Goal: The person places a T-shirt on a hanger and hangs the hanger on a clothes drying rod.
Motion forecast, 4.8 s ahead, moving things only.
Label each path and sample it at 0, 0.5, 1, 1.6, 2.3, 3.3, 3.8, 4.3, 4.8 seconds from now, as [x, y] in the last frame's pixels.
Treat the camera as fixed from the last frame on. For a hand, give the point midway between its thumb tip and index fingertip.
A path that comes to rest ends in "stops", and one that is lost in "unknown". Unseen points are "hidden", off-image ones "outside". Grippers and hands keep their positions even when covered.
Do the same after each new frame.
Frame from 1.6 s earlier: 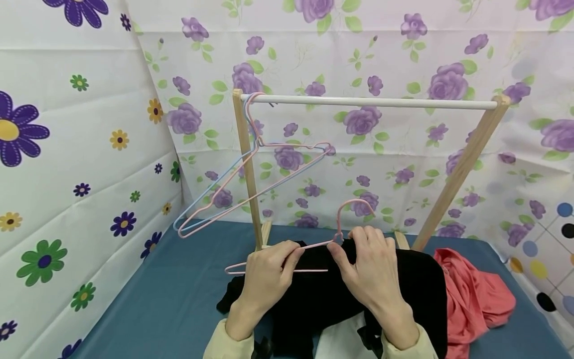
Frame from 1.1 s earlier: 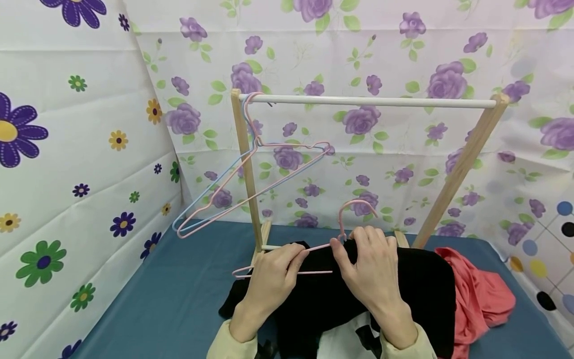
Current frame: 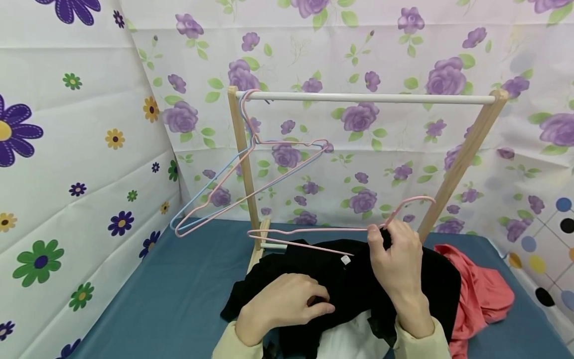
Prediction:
black T-shirt: [345, 286] [339, 290] [337, 286] [332, 286] [331, 291] [337, 285] [333, 288] [331, 288] [329, 284]
pink hanger: [382, 229] [398, 232] [395, 235] [396, 237] [385, 243] [394, 236] [372, 237] [363, 240] [346, 229]
left hand: [327, 305] [290, 282] [261, 268] [251, 256] [271, 254] [286, 256] [289, 262] [290, 263] [279, 256]
right hand: [369, 230] [389, 235] [389, 239] [385, 245] [378, 247] [380, 239] [359, 239] [348, 241] [354, 231]

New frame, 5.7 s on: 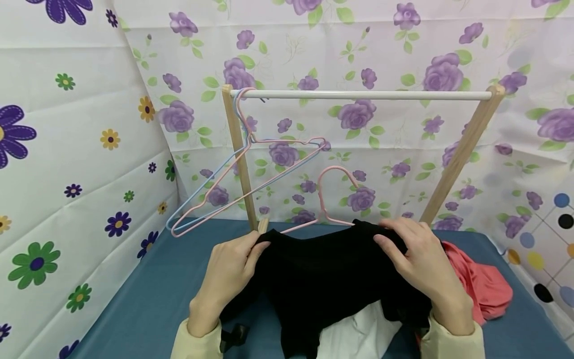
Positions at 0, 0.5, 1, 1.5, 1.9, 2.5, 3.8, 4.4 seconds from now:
black T-shirt: [323, 277] [320, 274] [317, 274] [316, 273] [318, 274] [318, 271] [318, 268] [318, 265]
pink hanger: [323, 218] [310, 213] [298, 208] [302, 204] [308, 202] [307, 204] [293, 200] [293, 199]
left hand: [260, 249] [248, 246] [239, 242] [233, 243] [234, 245] [229, 245] [219, 242] [219, 241]
right hand: [372, 231] [380, 238] [394, 246] [399, 246] [403, 244] [400, 234] [437, 223] [434, 197]

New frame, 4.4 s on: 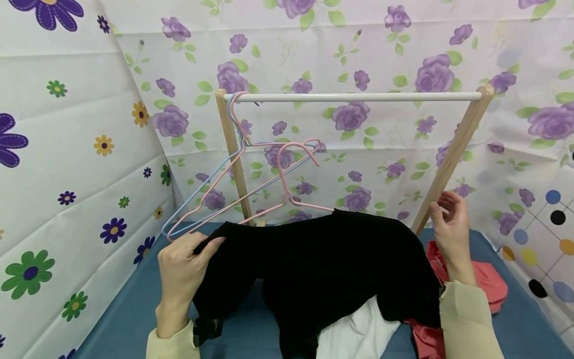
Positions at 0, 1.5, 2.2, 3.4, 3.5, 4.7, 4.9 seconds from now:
black T-shirt: [314, 267] [312, 260] [282, 225] [287, 227] [288, 228] [292, 236] [291, 235]
pink hanger: [288, 201] [287, 191] [247, 145] [278, 136] [279, 136] [286, 147] [285, 147]
left hand: [215, 245] [212, 243] [185, 212] [221, 200] [223, 200] [231, 210] [233, 210]
right hand: [428, 196] [412, 198] stops

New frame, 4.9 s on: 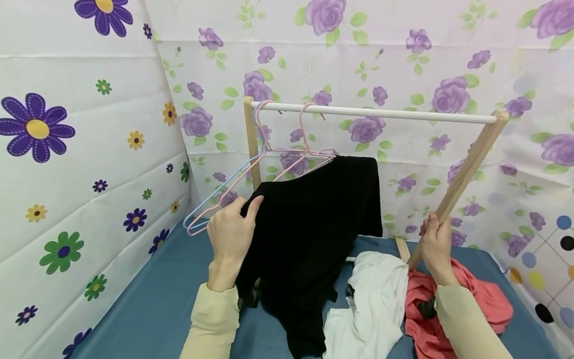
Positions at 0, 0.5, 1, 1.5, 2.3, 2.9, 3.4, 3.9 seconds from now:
pink hanger: [267, 153] [267, 153] [267, 153] [267, 151] [267, 150] [262, 138] [246, 140] [220, 152]
left hand: [252, 209] [250, 202] [229, 191] [227, 191] [225, 200] [220, 195] [211, 203] [194, 219]

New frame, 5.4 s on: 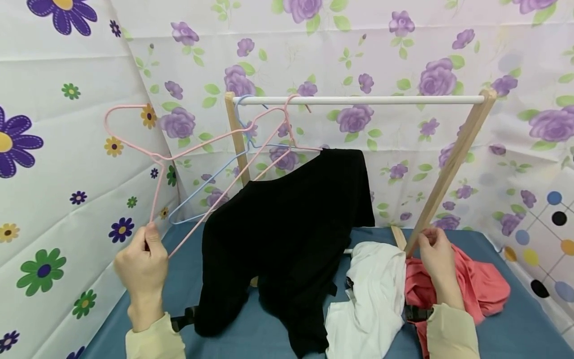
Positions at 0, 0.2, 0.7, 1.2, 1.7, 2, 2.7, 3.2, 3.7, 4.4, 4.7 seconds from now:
pink hanger: [165, 163] [160, 163] [157, 166] [173, 166] [200, 170] [215, 173] [242, 181] [266, 188] [291, 198] [317, 209] [322, 209]
white T-shirt: [370, 298] [370, 298] [370, 298] [372, 298] [371, 296] [371, 295] [377, 293] [382, 292] [386, 293] stops
left hand: [153, 236] [151, 237] [147, 239] [157, 238] [174, 237] [180, 240] [197, 241] [213, 242] [231, 245] [252, 249] [258, 249]
right hand: [415, 229] [407, 234] [392, 249] [392, 249] [396, 236] [394, 239] [399, 233] [408, 228] [416, 227] [424, 227] [422, 227]

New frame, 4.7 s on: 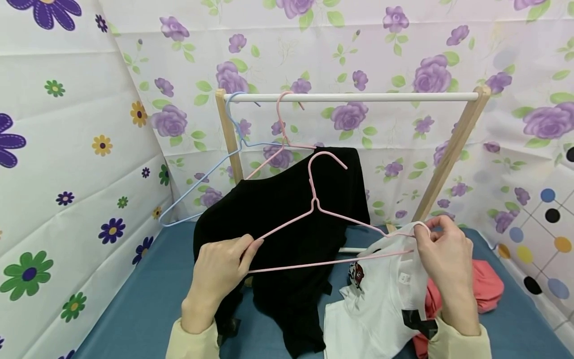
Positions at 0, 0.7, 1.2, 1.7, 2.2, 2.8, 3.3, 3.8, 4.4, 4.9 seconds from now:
pink hanger: [316, 208] [318, 208] [301, 205] [299, 207] [299, 208] [299, 210] [300, 209] [304, 212] [309, 213] [311, 212]
white T-shirt: [383, 293] [369, 295] [367, 293] [368, 294] stops
left hand: [250, 249] [250, 248] [236, 245] [233, 246] unknown
right hand: [417, 226] [382, 222] [375, 220] [383, 228] [384, 235] [378, 242] [375, 245] stops

